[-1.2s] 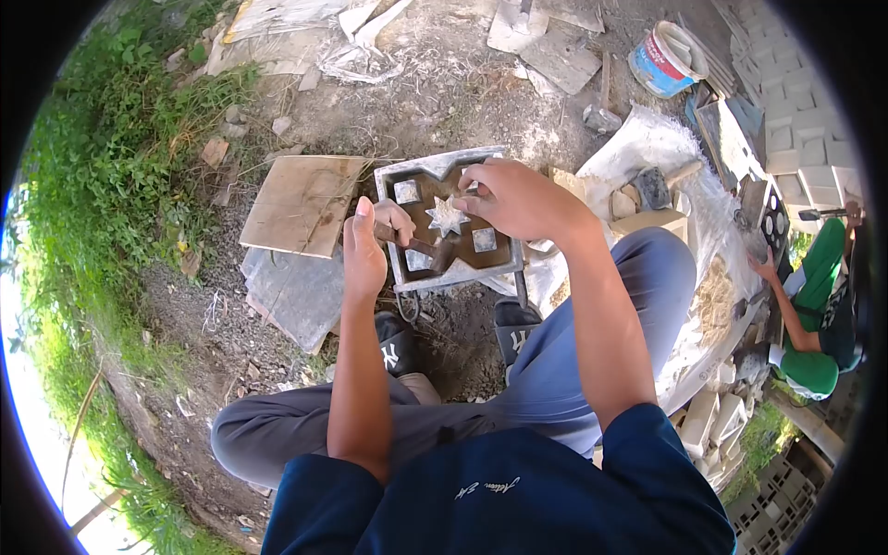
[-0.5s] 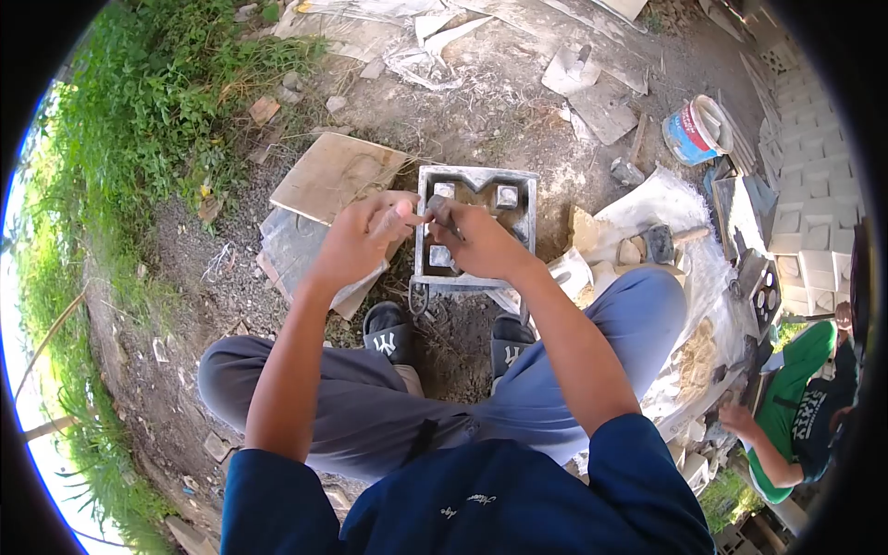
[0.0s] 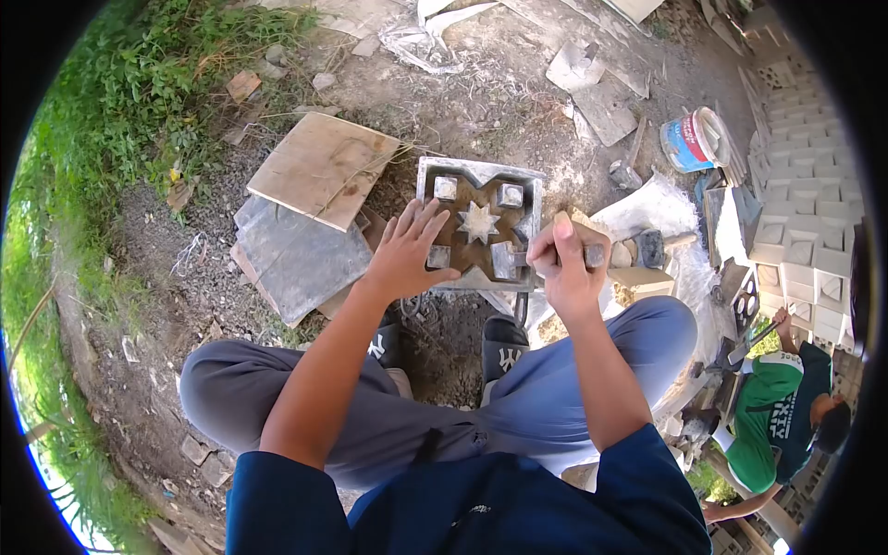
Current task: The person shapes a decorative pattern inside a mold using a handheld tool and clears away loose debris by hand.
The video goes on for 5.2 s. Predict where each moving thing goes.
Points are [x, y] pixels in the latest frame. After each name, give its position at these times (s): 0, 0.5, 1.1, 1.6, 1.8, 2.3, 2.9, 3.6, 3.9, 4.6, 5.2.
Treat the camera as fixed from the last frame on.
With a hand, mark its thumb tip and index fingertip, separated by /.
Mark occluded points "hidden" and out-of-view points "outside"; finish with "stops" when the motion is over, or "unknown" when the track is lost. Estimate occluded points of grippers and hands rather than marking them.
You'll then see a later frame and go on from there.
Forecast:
metal hand tamping tool: [547, 258] [527, 269] [516, 271] [523, 260] [523, 259] [518, 254] [528, 242] [516, 260] [518, 263] [544, 275] [542, 281]
left hand: [455, 277]/[445, 209] [471, 293]/[466, 213] stops
right hand: [555, 223]/[533, 245] [530, 282]/[531, 289] [502, 282]/[517, 300] [509, 240]/[514, 265] [523, 242]/[524, 267] [533, 239]/[523, 265] [543, 206]/[533, 242] [523, 237]/[524, 271] [515, 242]/[524, 270] [595, 292]/[569, 313] [587, 315]/[561, 324]

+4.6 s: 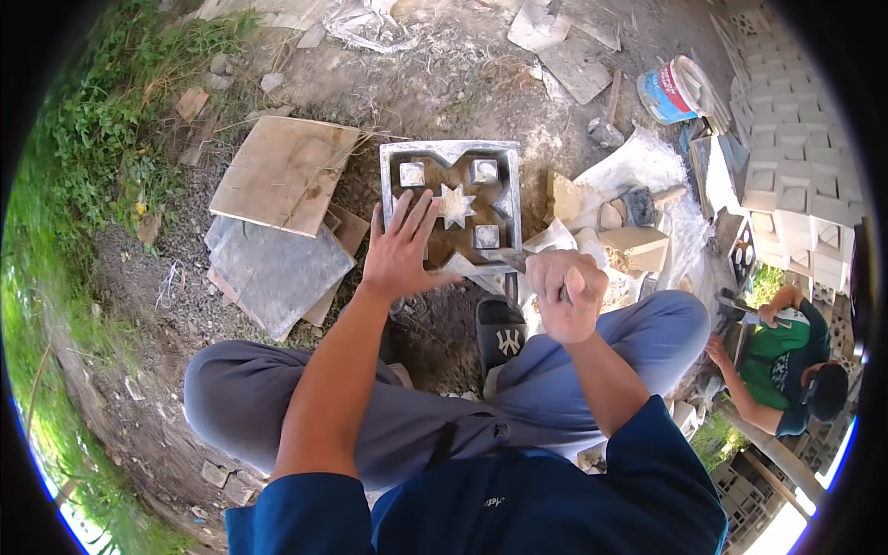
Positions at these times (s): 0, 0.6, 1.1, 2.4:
right hand: [587, 284]/[559, 303] [579, 313]/[552, 317] [572, 291]/[552, 310] [534, 254]/[542, 288]

